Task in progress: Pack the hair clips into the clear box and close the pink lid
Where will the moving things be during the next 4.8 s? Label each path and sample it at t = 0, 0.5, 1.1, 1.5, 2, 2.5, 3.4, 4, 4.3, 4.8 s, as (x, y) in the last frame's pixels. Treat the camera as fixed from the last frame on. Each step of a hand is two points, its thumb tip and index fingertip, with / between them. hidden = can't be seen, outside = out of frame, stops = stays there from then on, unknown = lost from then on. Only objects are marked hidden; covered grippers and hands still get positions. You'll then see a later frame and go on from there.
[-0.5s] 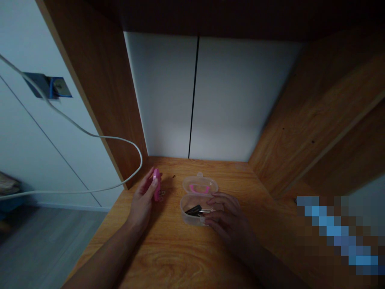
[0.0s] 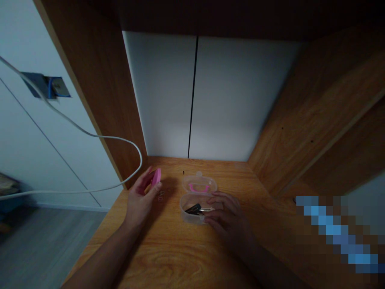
pink oval lid: (156, 178) (140, 181) (139, 186) stops
clear plastic box with hinged cover: (199, 208) (211, 197) (212, 196) (212, 197) (207, 199) stops
bunch of small hair elastics: (160, 196) (160, 196) (160, 195) (160, 194) (160, 194) hidden hidden hidden (148, 234) (149, 233)
left hand: (160, 181)/(152, 168) (150, 182)/(142, 174) (179, 184)/(183, 177) (187, 170)/(185, 169) (160, 190)/(157, 193) (168, 196)/(168, 193) (166, 203)/(165, 200) (153, 235)/(153, 233) (147, 235)/(146, 218) (147, 240)/(150, 223)
right hand: (207, 216)/(206, 217) (214, 205)/(213, 206) (214, 204)/(213, 206) (213, 204)/(213, 205) (211, 207)/(210, 208) stops

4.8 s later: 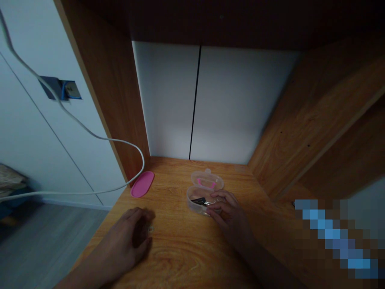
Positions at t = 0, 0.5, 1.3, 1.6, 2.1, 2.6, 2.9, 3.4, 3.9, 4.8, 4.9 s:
pink oval lid: (143, 184) (143, 183) (160, 192) (161, 191) stops
clear plastic box with hinged cover: (205, 200) (202, 203) (198, 208) (200, 208) (198, 206) (197, 207) (197, 209) (198, 200) (198, 199) (199, 192) (199, 192)
left hand: (148, 235)/(152, 220) (147, 200)/(146, 189) (185, 208)/(181, 205) (186, 211)/(193, 201) (185, 222)/(193, 203) (181, 228)/(185, 196) (181, 229)/(185, 198) (177, 207)/(181, 196) (176, 201)/(183, 194) (171, 197)/(176, 195) (171, 197)/(176, 195)
right hand: (209, 209)/(207, 210) (208, 211)/(206, 211) (210, 207)/(213, 191) (211, 208)/(214, 187) (218, 209)/(211, 199) (218, 212)/(211, 206) (218, 215)/(211, 209) (212, 221)/(213, 200) (209, 211)/(210, 191) (212, 205)/(210, 190) (212, 205)/(211, 189)

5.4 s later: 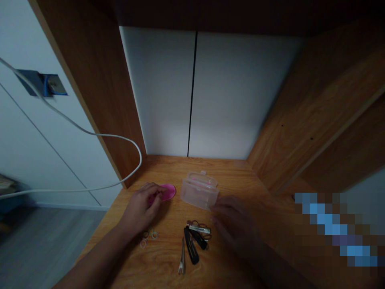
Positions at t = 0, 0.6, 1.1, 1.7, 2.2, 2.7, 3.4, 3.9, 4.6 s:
clear plastic box with hinged cover: (199, 191) (199, 191) (199, 191) (199, 191) (199, 191) (199, 191) (199, 191) (199, 191) (192, 200)
black snap hair clip: (191, 246) (191, 250) (191, 255) (186, 251) (181, 218) (190, 212) (190, 224) (188, 202) (187, 200)
black snap hair clip: (200, 239) (196, 240) (194, 243) (195, 240) (194, 242) (198, 228) (198, 223) (189, 201) (188, 199)
long metal alligator hair clip: (200, 230) hidden hidden (213, 241) hidden hidden (215, 243) stops
left hand: (161, 194)/(168, 194) (185, 244)/(191, 231) (180, 244)/(179, 244) (175, 243)/(169, 243) (172, 223)/(163, 225) (182, 218)/(183, 211) (186, 230)/(191, 227) (179, 207)/(181, 203) (175, 205)/(180, 202)
right hand: (214, 218)/(210, 210) (197, 250)/(194, 237) (199, 249)/(198, 248) (207, 245)/(204, 242) (202, 242)/(201, 240) (205, 233)/(200, 227) (206, 229)/(198, 227) (215, 211)/(210, 199) (209, 213)/(205, 209)

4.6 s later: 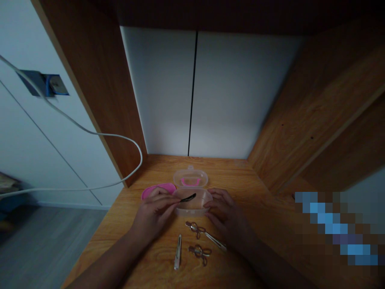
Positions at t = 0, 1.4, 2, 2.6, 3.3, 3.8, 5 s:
gold bow-shaped hair clip: (195, 229) (192, 227) (196, 228) (197, 211) (197, 224) (194, 208) (200, 223)
gold bow-shaped hair clip: (200, 253) (200, 253) (203, 242) (205, 221) (204, 222) (205, 215) (203, 221)
left hand: (176, 203)/(181, 200) (185, 228)/(187, 228) (191, 231)/(189, 233) (191, 218)/(194, 210) (201, 237)/(196, 228) (196, 225)/(193, 213) (204, 235)/(202, 227)
right hand: (210, 211)/(205, 208) (200, 262)/(201, 251) (210, 245)/(203, 241) (211, 224)/(210, 223) (207, 228)/(209, 221) (211, 218)/(210, 214) (209, 217)/(210, 217)

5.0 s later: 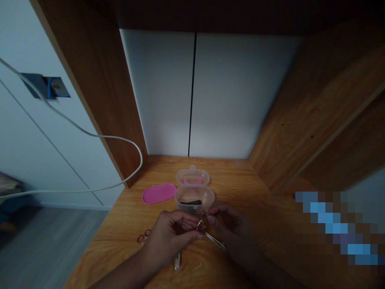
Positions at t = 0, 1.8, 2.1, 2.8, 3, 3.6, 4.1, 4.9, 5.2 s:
long metal alligator hair clip: (178, 260) (175, 251) (179, 255) (190, 223) (189, 218) (190, 216) (195, 219) (197, 225) (200, 228)
long metal alligator hair clip: (215, 241) (207, 234) (206, 237) (207, 220) (209, 223) (207, 225) (205, 224) (202, 225) (204, 229)
left hand: (204, 235)/(202, 227) (171, 240)/(185, 244) (176, 257)/(177, 260) (189, 234)/(179, 228) (189, 228)/(186, 212) (195, 222)/(189, 219) (199, 230)/(194, 204) (200, 236)/(203, 218) (197, 235)/(200, 206)
right hand: (209, 218)/(210, 217) (208, 235)/(217, 235) (206, 238)/(209, 242) (213, 225)/(204, 215) (210, 226)/(207, 222) (204, 231)/(204, 213) (204, 225)/(202, 205) (200, 231)/(200, 224) (201, 233)/(195, 220)

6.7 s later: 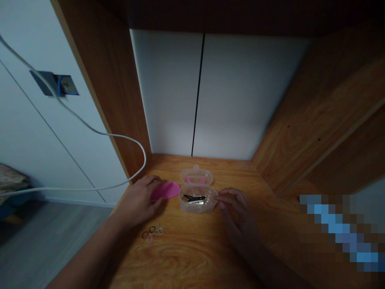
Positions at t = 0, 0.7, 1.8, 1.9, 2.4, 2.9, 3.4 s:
pink oval lid: (164, 191) (189, 197) (199, 195) stops
left hand: (162, 197)/(167, 184) (184, 209)/(184, 192) (184, 207)/(189, 203) (184, 207)/(189, 202) (185, 207)/(190, 206) (181, 208)/(190, 204) (163, 228)/(162, 218)
right hand: (222, 204)/(215, 198) (215, 211)/(209, 200) (213, 203)/(212, 202) (212, 206)/(209, 197) (212, 210)/(205, 195) (211, 212)/(204, 195) (216, 210)/(210, 196)

